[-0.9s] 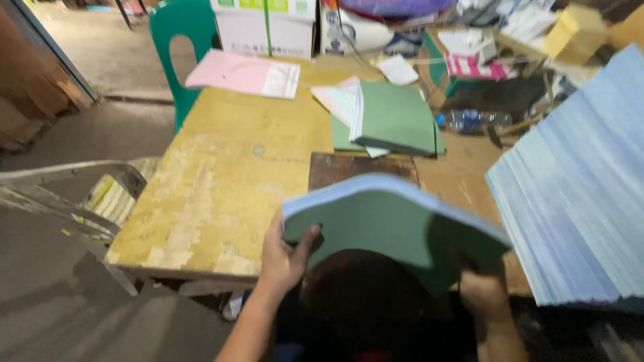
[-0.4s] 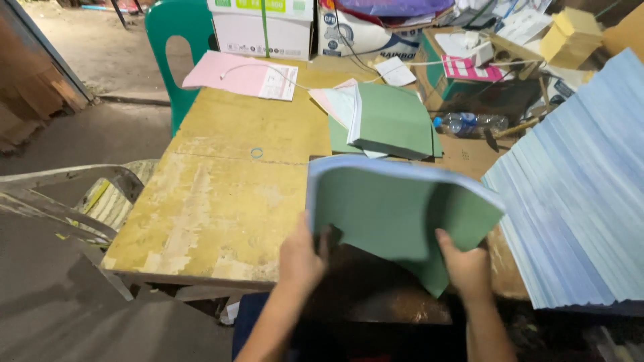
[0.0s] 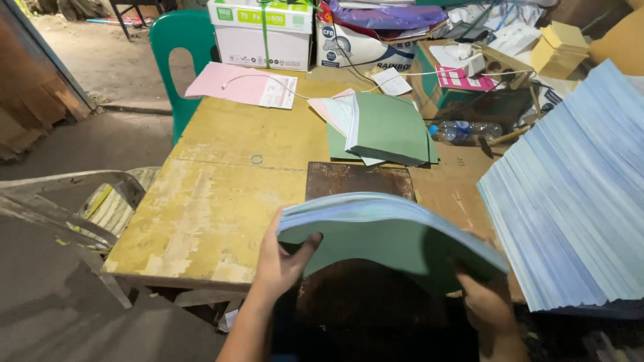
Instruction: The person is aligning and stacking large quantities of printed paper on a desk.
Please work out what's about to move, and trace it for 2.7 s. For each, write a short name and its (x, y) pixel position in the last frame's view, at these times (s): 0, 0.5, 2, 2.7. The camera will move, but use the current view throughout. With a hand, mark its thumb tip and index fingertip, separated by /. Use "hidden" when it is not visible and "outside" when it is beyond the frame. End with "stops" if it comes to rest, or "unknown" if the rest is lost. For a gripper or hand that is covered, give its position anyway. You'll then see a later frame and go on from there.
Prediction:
green-covered paper stack: (390, 239) (395, 246) outside outside
left hand: (316, 230)/(307, 209) (321, 246)/(301, 211) unknown
right hand: (453, 261)/(463, 244) (487, 246)/(473, 231) outside outside

